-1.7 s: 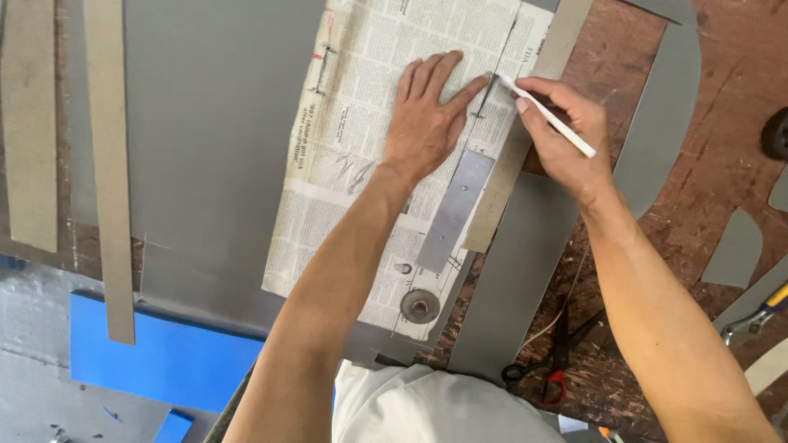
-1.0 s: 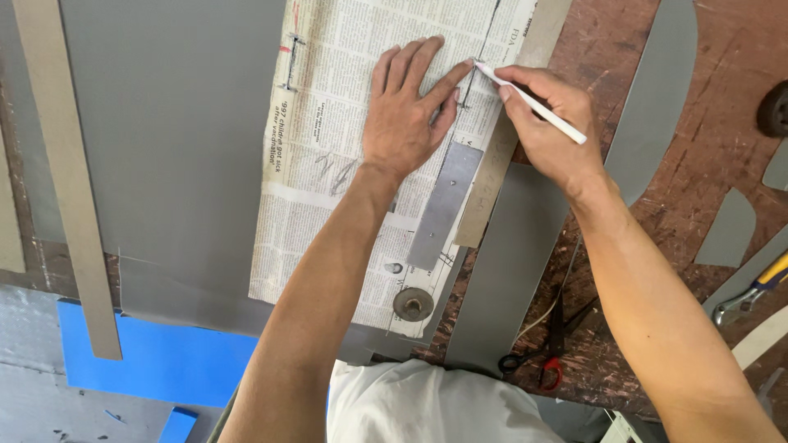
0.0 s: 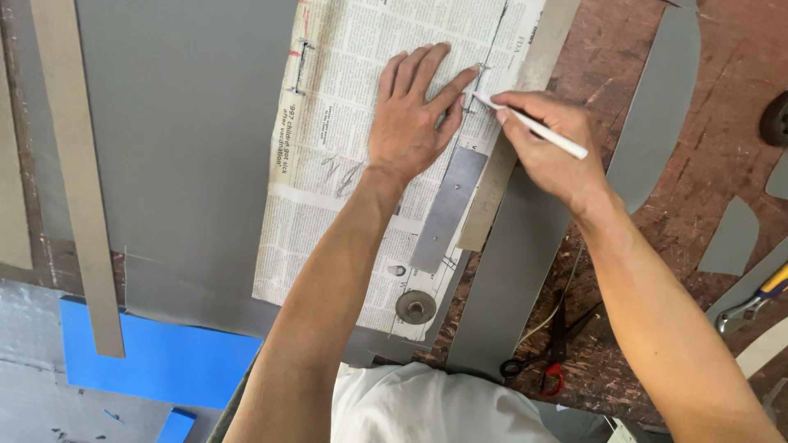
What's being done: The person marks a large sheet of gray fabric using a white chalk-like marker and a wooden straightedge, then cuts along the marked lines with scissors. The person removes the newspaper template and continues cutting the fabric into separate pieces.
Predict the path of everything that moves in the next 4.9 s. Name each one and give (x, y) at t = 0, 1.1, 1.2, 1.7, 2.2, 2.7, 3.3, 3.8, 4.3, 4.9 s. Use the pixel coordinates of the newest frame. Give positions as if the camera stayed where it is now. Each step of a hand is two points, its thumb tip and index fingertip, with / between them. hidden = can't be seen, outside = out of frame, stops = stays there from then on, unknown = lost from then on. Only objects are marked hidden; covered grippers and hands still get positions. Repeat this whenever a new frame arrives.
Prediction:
white marker pen: (532, 126) (527, 137) (534, 113) (556, 124) (523, 201) (573, 95) (559, 75) (566, 64) (558, 62) (537, 109)
left hand: (461, 100)/(475, 67) (461, 100)/(476, 68) (460, 100)/(475, 68) (457, 100)/(473, 67) (435, 102)/(454, 70) (445, 103)/(458, 67) (447, 105)/(464, 67) stops
right hand: (503, 119)/(498, 100) (496, 131)/(489, 116) (506, 105)/(502, 87) (530, 109)/(535, 73) (480, 198)/(519, 168) (542, 70)/(530, 66) (520, 70)/(514, 57) (519, 65)/(515, 56) (514, 67)/(509, 63) (497, 114)/(493, 105)

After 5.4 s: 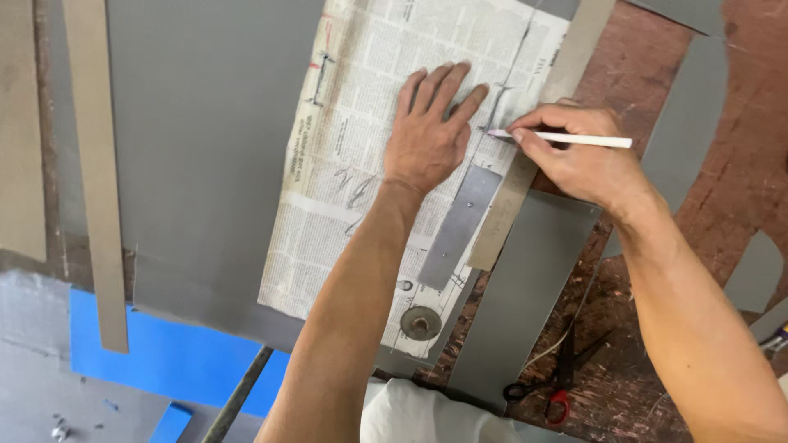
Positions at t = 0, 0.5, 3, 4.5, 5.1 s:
white marker pen: (560, 138) (595, 235) (606, 249) (455, 409) (455, 410)
short wooden straightedge: (534, 141) (534, 141) (571, 239) (380, 371) (380, 370)
left hand: (463, 122)/(484, 87) (457, 121)/(484, 87) (379, 396)/(390, 381) (359, 377)/(362, 354) (360, 376)/(362, 352)
right hand: (512, 136)/(509, 127) (572, 206)/(557, 182) (564, 218)/(580, 206) (431, 416)/(426, 384) (431, 416)/(426, 386)

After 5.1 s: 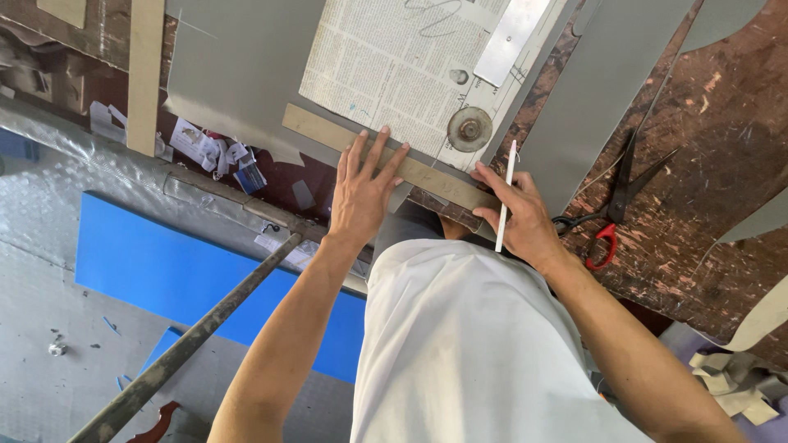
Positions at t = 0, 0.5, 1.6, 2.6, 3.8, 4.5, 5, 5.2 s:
white marker pen: (506, 197) (505, 197) (505, 196) (503, 197) (496, 193) (499, 195) (497, 195) (517, 184)
left hand: (400, 180)/(406, 146) (400, 181)/(407, 146) (400, 181)/(406, 146) (400, 180)/(406, 145) (432, 188)/(404, 146) stops
right hand: (475, 216)/(479, 162) (474, 216)/(478, 161) (471, 217)/(476, 163) (470, 219)/(474, 166) (470, 221)/(467, 163) (468, 219)/(469, 163) (466, 220)/(466, 164) (495, 176)/(478, 147)

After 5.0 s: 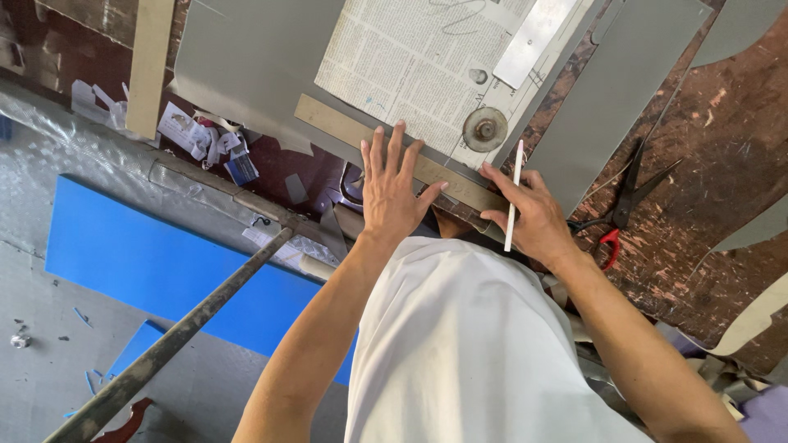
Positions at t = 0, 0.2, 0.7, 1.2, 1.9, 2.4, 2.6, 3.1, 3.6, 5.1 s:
white marker pen: (513, 196) (536, 185) (489, 170) (546, 207) (522, 214) (766, 223) (787, 223) (583, 2) (594, 11) (739, 128)
short wooden straightedge: (432, 174) (430, 173) (427, 170) (426, 173) (432, 191) outside outside outside stops
newspaper template: (449, 54) (449, 54) (449, 54) (449, 54) (449, 54) (449, 54) (449, 54) outside outside outside
flat metal plate: (536, 31) (536, 31) (536, 31) (536, 31) (536, 31) (536, 31) (536, 31) (555, 5) (551, 27) (651, 78)
round metal weight: (485, 130) (485, 130) (485, 130) (485, 130) (485, 130) (485, 130) (485, 130) (485, 130) (485, 130) (664, 136)
left hand: (447, 185)/(419, 141) (445, 186)/(419, 142) (444, 187)/(418, 142) (446, 187)/(417, 140) (424, 192)/(400, 151) (424, 159)/(414, 124) (420, 132)/(413, 96) outside outside outside
right hand: (481, 219)/(485, 163) (517, 176)/(498, 146) (464, 170)/(455, 162) (521, 208)/(514, 199) (494, 230)/(499, 213) (728, 201)/(743, 200) (748, 199)/(776, 199) (523, 0)/outside (540, 1)/outside (698, 116)/(736, 88)

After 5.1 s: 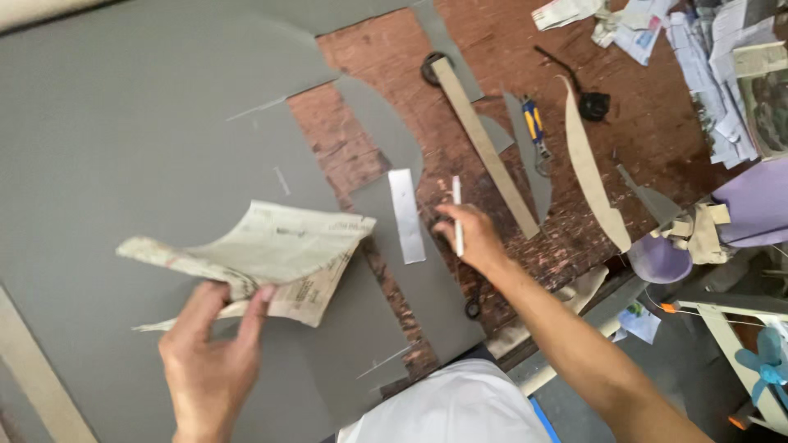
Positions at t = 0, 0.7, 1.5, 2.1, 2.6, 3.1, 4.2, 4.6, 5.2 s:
white marker pen: (458, 217) hidden hidden (692, 207) (612, 202) (524, 216) (413, 429) (401, 418) (389, 413)
newspaper template: (259, 265) (690, 87) (731, 85) (731, 85) hidden hidden hidden hidden hidden
long wooden straightedge: (31, 369) (31, 369) (31, 369) (31, 369) (36, 369) (80, 358) (258, 278) (277, 242) (289, 244)
left hand: (271, 289)/(248, 292) (474, 213)/(457, 198) (335, 401)/(315, 400) unknown
right hand: (438, 229)/(435, 207) (724, 75)/(724, 69) unknown

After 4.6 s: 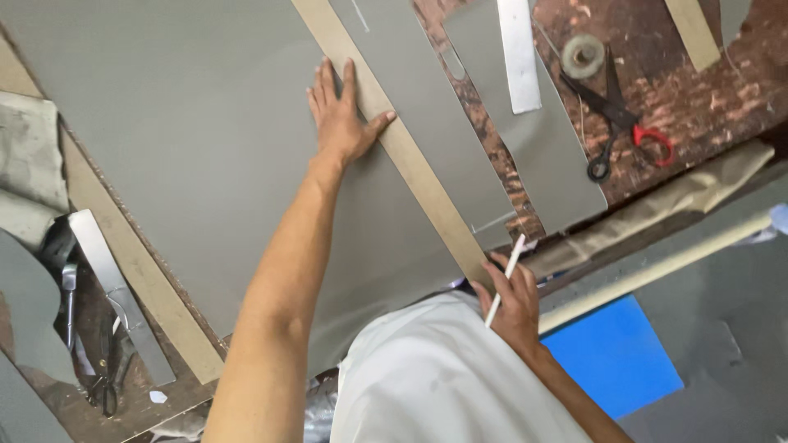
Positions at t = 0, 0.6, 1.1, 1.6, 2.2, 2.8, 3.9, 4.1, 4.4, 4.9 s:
white marker pen: (505, 282) (491, 278) (487, 282) stops
left hand: (396, 119)/(346, 56) (393, 153)/(356, 55) (391, 152)/(353, 56) (390, 152)/(352, 55) (392, 150)/(349, 57) (406, 113)/(348, 55) (406, 110)/(346, 55) (401, 109)/(345, 55) unknown
right hand: (475, 287)/(486, 262) (464, 284)/(473, 258) (462, 286)/(470, 260) (463, 286)/(469, 261) (462, 284)/(469, 260) (460, 285)/(467, 261) (459, 285)/(465, 254) stops

